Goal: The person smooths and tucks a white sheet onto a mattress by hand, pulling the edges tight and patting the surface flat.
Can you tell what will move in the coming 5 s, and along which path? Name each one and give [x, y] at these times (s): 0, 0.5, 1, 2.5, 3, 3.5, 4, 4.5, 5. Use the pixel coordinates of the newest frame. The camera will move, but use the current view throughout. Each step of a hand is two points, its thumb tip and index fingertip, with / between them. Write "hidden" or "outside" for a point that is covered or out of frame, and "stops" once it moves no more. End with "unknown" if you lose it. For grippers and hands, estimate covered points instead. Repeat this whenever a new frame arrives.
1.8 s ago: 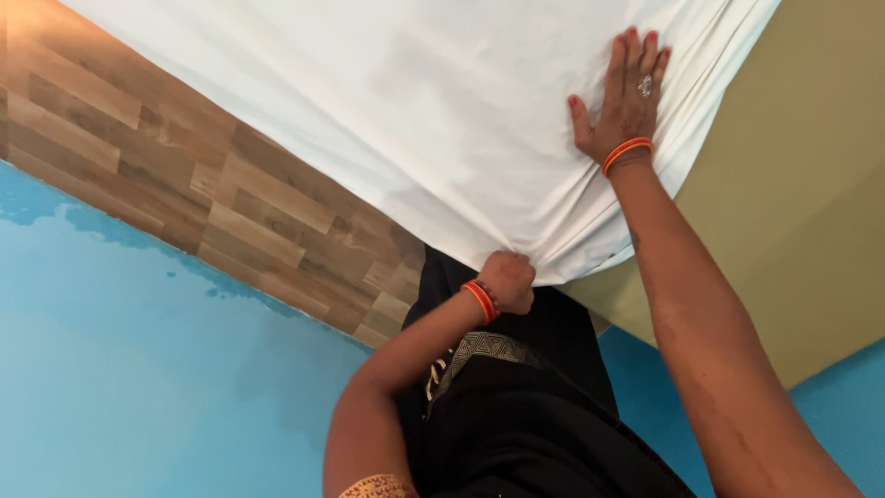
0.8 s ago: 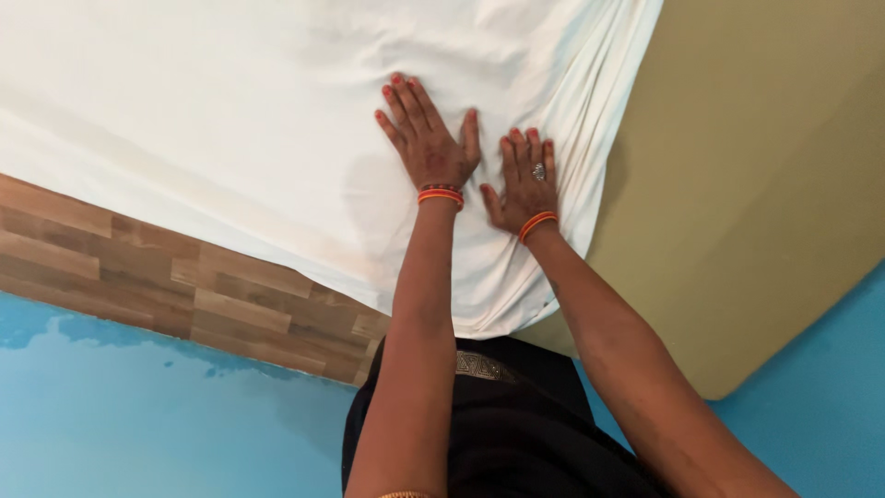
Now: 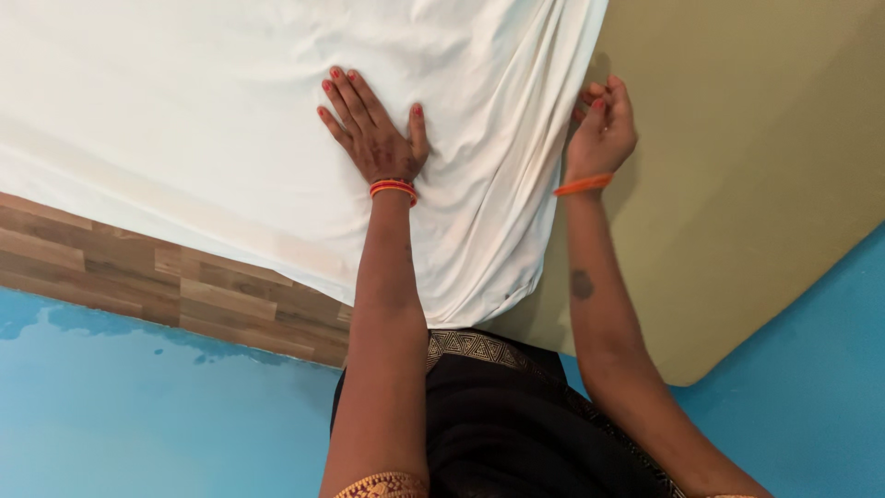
white bed sheet: [346, 131] [341, 127] [353, 139] [385, 92] [384, 122] [390, 140] [391, 139] [405, 150] [399, 138]
left hand: [414, 105]/[346, 72] [409, 100]/[340, 68] [403, 100]/[334, 72] [381, 81]/[311, 48] [378, 77]/[309, 50] [381, 78]/[313, 55] [379, 74]/[314, 48] [510, 152]/[486, 97] [389, 179]/[339, 152]
right hand: [592, 105]/[592, 85] [541, 55]/[509, 56] [608, 115]/[605, 134] [555, 145]/[586, 101] [550, 133]/[578, 92] [549, 128]/[576, 88] [547, 130]/[574, 92] [543, 134]/[571, 92] [539, 128]/[566, 83]

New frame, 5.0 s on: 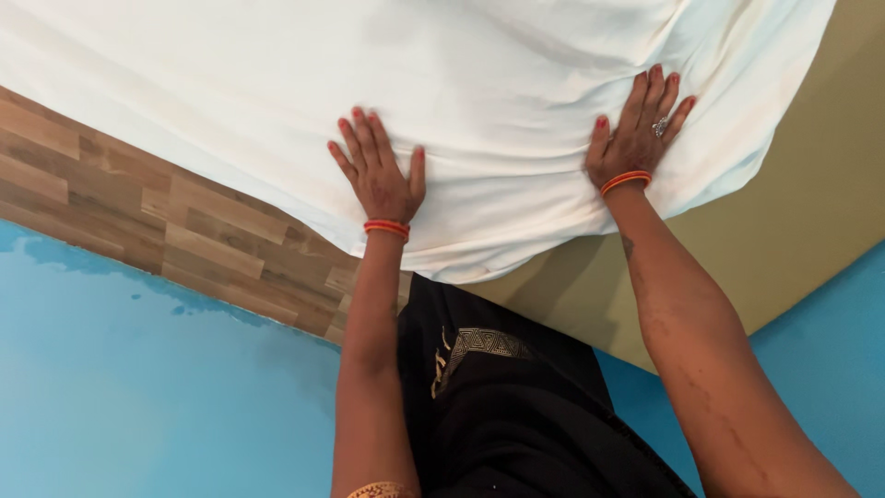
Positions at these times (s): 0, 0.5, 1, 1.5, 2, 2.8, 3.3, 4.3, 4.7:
white bed sheet: [449, 108] [452, 56] [444, 78] [424, 88] [412, 87] [400, 88] [441, 123] [481, 162] [457, 155]
left hand: [431, 152]/[383, 113] [425, 127]/[365, 87] [411, 116]/[350, 78] [394, 83]/[330, 47] unknown
right hand: [603, 120]/[646, 74] [608, 123]/[657, 76] [595, 114]/[642, 69] [532, 204]/[525, 178] [500, 74]/[505, 45] [506, 168]/[497, 159] [533, 289]/[534, 286] [564, 276]/[560, 266] [550, 303]/[556, 300]

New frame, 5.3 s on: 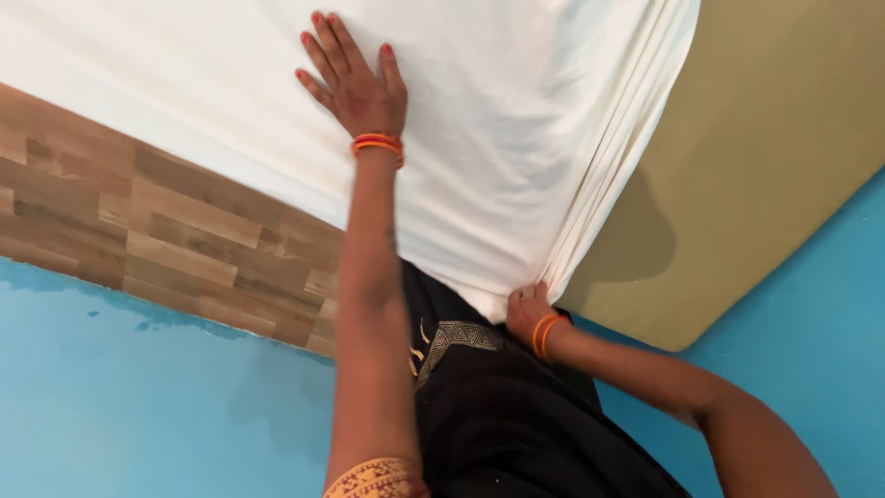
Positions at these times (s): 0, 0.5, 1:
white bed sheet: [429, 118] [409, 106] [394, 50]
left hand: [392, 52]/[337, 16] [385, 80]/[327, 54] [379, 71]/[317, 41]
right hand: [525, 317]/[520, 298] [511, 112]/[539, 57] [550, 65]/[592, 9]

